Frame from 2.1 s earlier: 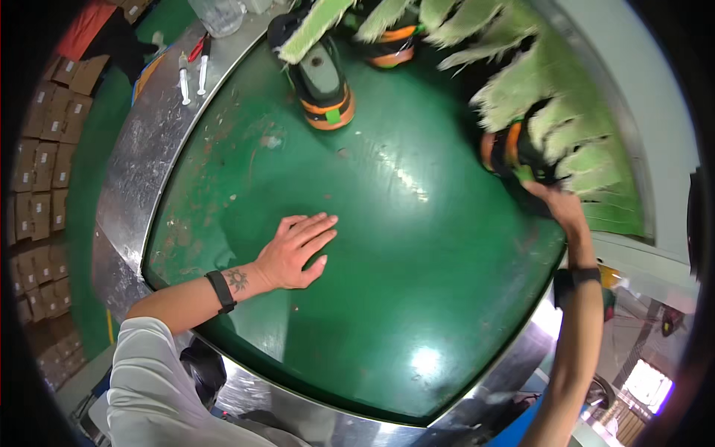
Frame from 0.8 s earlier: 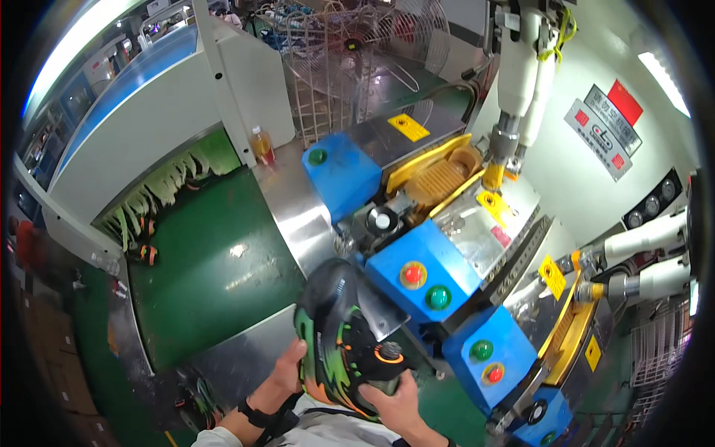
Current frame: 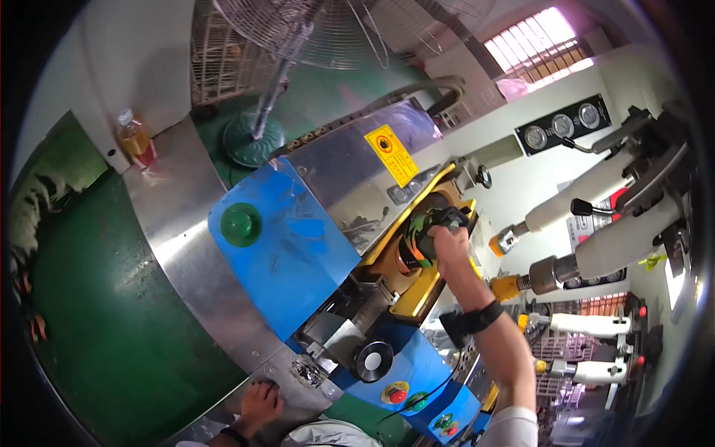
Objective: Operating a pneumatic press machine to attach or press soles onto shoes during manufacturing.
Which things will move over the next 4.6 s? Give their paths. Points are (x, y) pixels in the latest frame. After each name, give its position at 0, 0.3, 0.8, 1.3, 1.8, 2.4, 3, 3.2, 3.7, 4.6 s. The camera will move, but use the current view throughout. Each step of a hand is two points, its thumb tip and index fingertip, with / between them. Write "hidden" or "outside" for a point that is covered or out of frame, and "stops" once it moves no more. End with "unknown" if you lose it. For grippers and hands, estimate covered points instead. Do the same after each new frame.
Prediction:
black, green and orange sneaker: (427, 232) (450, 230) (460, 251) stops
black, green and orange sneaker: (37, 326) (37, 326) (37, 326) (37, 326) (37, 326) (37, 326) (136, 419) outside outside (508, 366)
left hand: (283, 399)/(281, 388) (275, 403)/(273, 396) (269, 384)/(269, 378) (283, 435)/(276, 424) outside/(229, 445) (98, 391)/(86, 381) (99, 392)/(84, 382) (110, 412)/(85, 378) outside outside/(370, 446)
right hand: (438, 230)/(447, 229) (440, 221)/(442, 222) (409, 388)/(445, 363) outside/(351, 435) outside (61, 380)/(48, 338) (134, 413)/(126, 380) outside/(239, 440) outside (498, 360)/(504, 352)

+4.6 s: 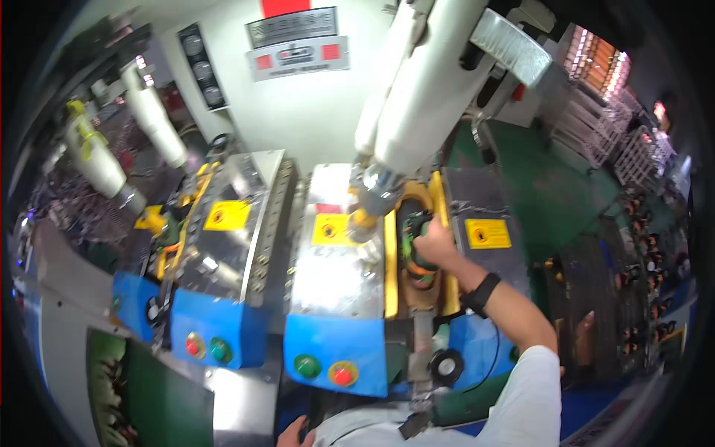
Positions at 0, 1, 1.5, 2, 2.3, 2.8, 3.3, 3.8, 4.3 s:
black, green and orange sneaker: (418, 240) (389, 285) stops
black, green and orange sneaker: (120, 375) (120, 375) (120, 375) (120, 375) (120, 375) (148, 402) outside (200, 446) (184, 423)
left hand: (313, 436)/(304, 420) outside/(292, 436) outside outside/(188, 446) (181, 446)/(173, 443) outside/(172, 444) outside/(168, 443) outside/(207, 439) (184, 438)/(190, 408)
right hand: (421, 239)/(429, 223) (257, 418)/(250, 388) outside (192, 432)/(187, 419) (124, 381)/(113, 370) (144, 400)/(138, 387) outside outside/(226, 446) outside/(210, 428)

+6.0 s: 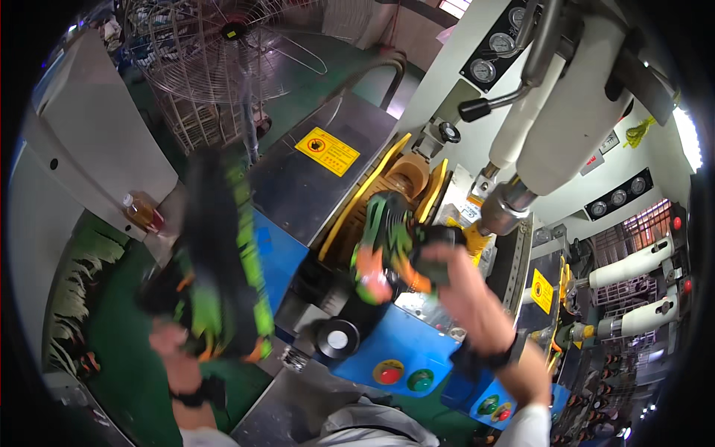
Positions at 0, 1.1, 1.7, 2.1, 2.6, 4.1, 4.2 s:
black, green and orange sneaker: (218, 268) (266, 396) outside (235, 436) (242, 426) hidden hidden
black, green and orange sneaker: (391, 246) (411, 215) stops
left hand: (180, 340)/(175, 329) (255, 426)/(244, 400) outside (269, 442)/(241, 436) outside/(266, 436) unknown
right hand: (428, 251)/(423, 246) (400, 370)/(431, 336) outside outside outside unknown

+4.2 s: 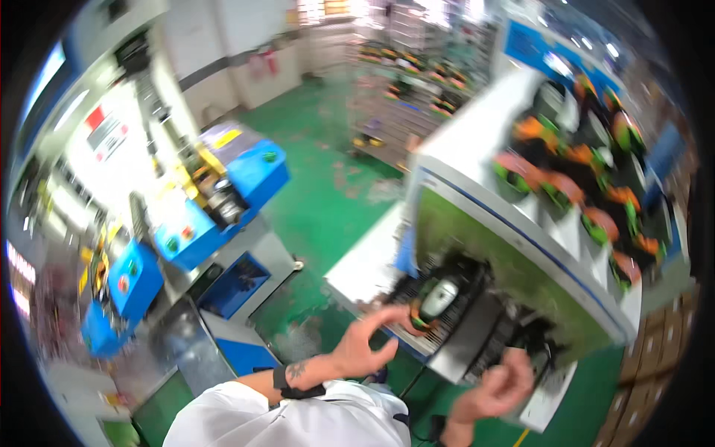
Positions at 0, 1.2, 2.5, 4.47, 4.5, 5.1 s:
black, green and orange sneaker: hidden hidden (199, 151) (209, 306) (212, 311) (214, 363)
black, green and orange sneaker: hidden outside (230, 153) (193, 157) stops
left hand: (387, 334)/(395, 302) outside (207, 192)/(196, 198) (216, 326)/(213, 325) (216, 328)/(215, 327) (226, 375)/(216, 380)
right hand: (487, 358)/(502, 345) outside (270, 162)/(265, 158) (185, 221)/(178, 207) (180, 237)/(172, 221) (212, 325)/(208, 325)

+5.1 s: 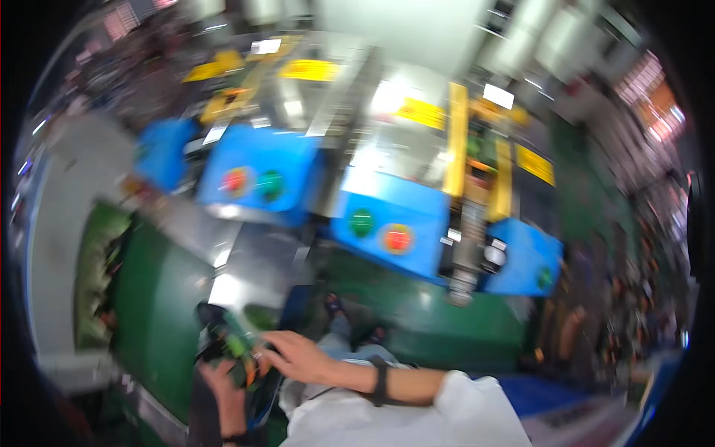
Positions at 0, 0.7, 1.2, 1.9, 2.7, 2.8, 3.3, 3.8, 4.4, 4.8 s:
black, green and orange sneaker: (229, 346) (220, 319) stops
black, green and orange sneaker: (231, 96) (231, 96) (231, 96) (231, 96) (231, 96) (237, 99) (157, 132) (179, 315) (164, 291) (164, 314)
black, green and orange sneaker: (106, 259) (106, 259) (107, 259) (135, 350) (211, 219) (213, 201) (201, 130) (251, 103) (220, 101) (220, 101)
left hand: (230, 361)/(216, 344) (173, 347)/(163, 343) (164, 357)/(155, 355) (134, 364)/(150, 344) (222, 136)/(209, 116) (236, 101)/(232, 92) (140, 167)/(145, 149) (179, 342)/(178, 338) (167, 334)/(169, 329) (178, 353)/(170, 324)
right hand: (265, 355)/(261, 339) (141, 297)/(139, 289) (113, 242)/(110, 234) (136, 347)/(116, 317) (263, 278)/(270, 251) (248, 265)/(260, 245) (230, 143)/(237, 140) (261, 94)/(272, 89) (239, 187)/(240, 142) (285, 272)/(289, 236)

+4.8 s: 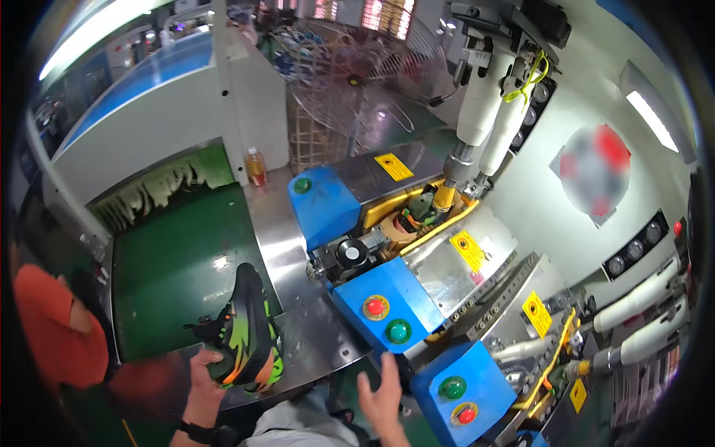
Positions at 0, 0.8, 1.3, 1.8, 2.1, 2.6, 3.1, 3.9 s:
black, green and orange sneaker: (265, 342) (273, 337) (265, 414) hidden hidden hidden hidden hidden
black, green and orange sneaker: (244, 330) (229, 353) (228, 365) hidden hidden hidden hidden hidden
black, green and orange sneaker: (141, 271) (141, 271) (141, 271) (141, 271) (141, 271) (141, 271) (141, 271) (208, 321)
left hand: (219, 356)/(230, 328) (241, 386)/(226, 359) (198, 364)/(218, 339) outside unknown
right hand: (362, 376)/(387, 355) (270, 366)/(287, 343) (255, 429)/(283, 412) unknown

